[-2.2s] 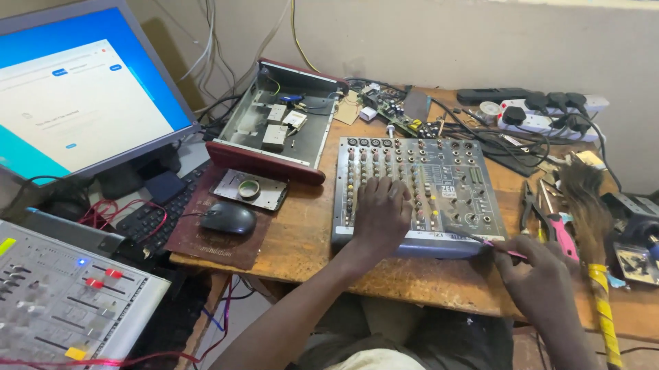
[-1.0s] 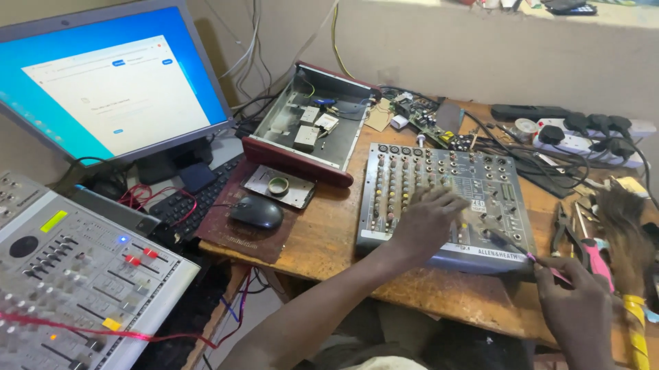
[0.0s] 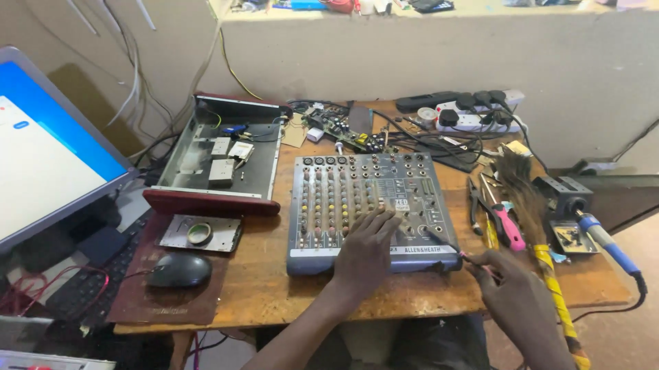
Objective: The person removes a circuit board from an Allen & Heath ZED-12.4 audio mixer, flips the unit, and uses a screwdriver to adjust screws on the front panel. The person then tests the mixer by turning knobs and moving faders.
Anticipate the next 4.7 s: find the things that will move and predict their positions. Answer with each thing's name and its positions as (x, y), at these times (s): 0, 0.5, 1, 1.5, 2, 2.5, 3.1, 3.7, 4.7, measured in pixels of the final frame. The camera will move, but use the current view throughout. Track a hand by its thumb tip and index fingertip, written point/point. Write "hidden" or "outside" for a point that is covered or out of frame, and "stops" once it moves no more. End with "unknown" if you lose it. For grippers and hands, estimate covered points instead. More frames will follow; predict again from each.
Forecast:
small pink-handled brush: (462, 255) (429, 242) (423, 243) (412, 254) (427, 257) (420, 254) (411, 241) (423, 239) (418, 236)
left hand: (387, 232)/(402, 220) (384, 228)/(393, 208) (385, 228)/(393, 209) (380, 232)/(391, 209) (385, 228)/(393, 211) stops
right hand: (472, 270)/(470, 270) (432, 259)/(432, 251) (423, 257)/(423, 256) (415, 273)/(419, 271) (429, 274)/(430, 266) (420, 262)/(417, 263) (411, 257)/(414, 249) (424, 250)/(420, 250) (427, 258)/(423, 254)

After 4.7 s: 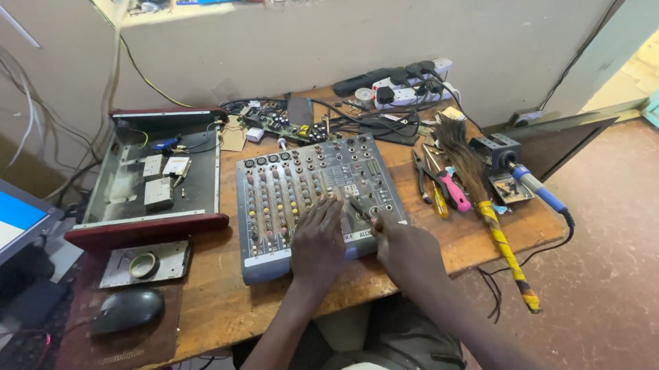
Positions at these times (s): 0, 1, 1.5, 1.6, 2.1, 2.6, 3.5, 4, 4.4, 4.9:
small pink-handled brush: (369, 219) (392, 174) (377, 193) (368, 196) (360, 197) (356, 236) (390, 235) (384, 221) (404, 223) (403, 205)
left hand: (337, 218)/(342, 202) (337, 222)/(342, 204) (334, 220)/(343, 203) (335, 219)/(343, 204) (335, 219)/(343, 206) (331, 216)/(332, 192) (330, 216)/(335, 193) stops
right hand: (380, 239)/(377, 236) (386, 179)/(389, 181) (375, 201)/(378, 197) (375, 203)/(376, 199) (363, 207)/(363, 208) (367, 256)/(365, 251) (394, 255)/(396, 253) (388, 232)/(387, 227) (407, 243)/(407, 243) (406, 216)/(403, 214)

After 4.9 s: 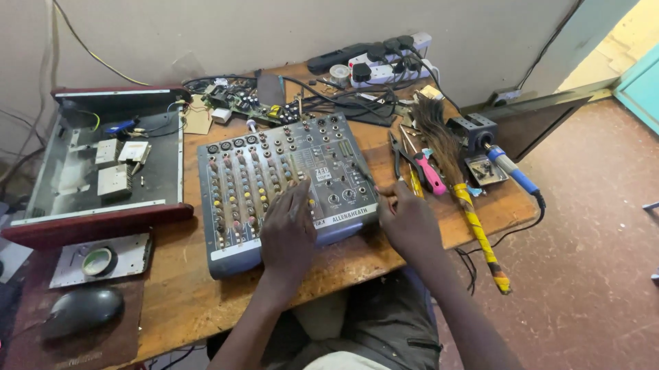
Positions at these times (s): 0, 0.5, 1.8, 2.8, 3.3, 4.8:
small pink-handled brush: (377, 190) (365, 173) (327, 175) (313, 150) (312, 178) (344, 142)
right hand: (379, 201)/(377, 199) (368, 184)/(366, 180) (332, 186)/(333, 185) (317, 164)/(316, 158) (319, 180)/(323, 170) (351, 147)/(345, 146)

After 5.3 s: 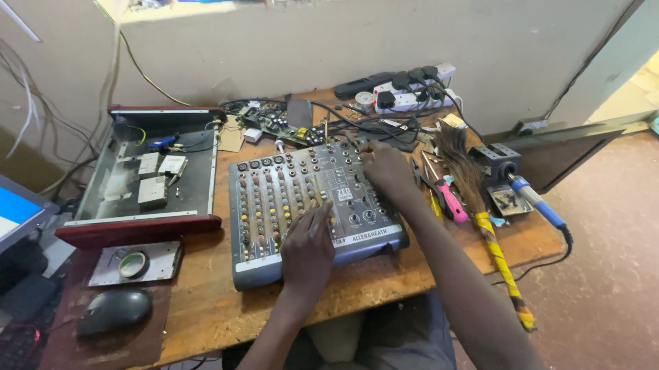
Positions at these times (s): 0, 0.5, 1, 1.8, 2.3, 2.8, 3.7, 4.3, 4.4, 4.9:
small pink-handled brush: (360, 150) (372, 149) (354, 158) (334, 148) (331, 160) (317, 154) (312, 156) (317, 179) (326, 182) (314, 169)
left hand: (324, 218)/(332, 203) (325, 218)/(331, 202) (325, 218)/(330, 201) (325, 222)/(330, 202) (323, 221)/(328, 205) (323, 220)/(328, 203) (317, 222)/(314, 195) (318, 221)/(326, 218) stops
right hand: (364, 164)/(361, 161) (374, 154)/(372, 152) (357, 169)/(356, 169) (332, 160)/(332, 163) (335, 180)/(340, 174) (313, 169)/(318, 170) (313, 173)/(316, 174) (321, 191)/(320, 187) (331, 191)/(328, 188) (317, 174)/(316, 172)

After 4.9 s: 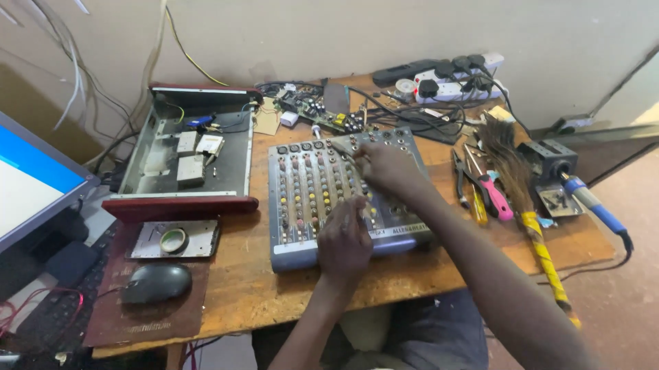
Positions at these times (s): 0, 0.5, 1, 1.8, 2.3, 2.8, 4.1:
small pink-handled brush: (352, 157) (360, 169) (377, 194) (385, 207) (409, 207) (411, 201) (382, 220)
left hand: (357, 211)/(366, 204) (355, 213)/(364, 205) (355, 211)/(364, 205) (351, 212)/(361, 206) (352, 198)/(357, 166) (351, 195)/(354, 160) (344, 202)/(339, 175)
right hand: (355, 163)/(353, 161) (368, 177)/(364, 175) (384, 203)/(380, 199) (393, 205)/(389, 203) (415, 218)/(401, 210) (422, 215)/(410, 206) (395, 232)/(384, 224)

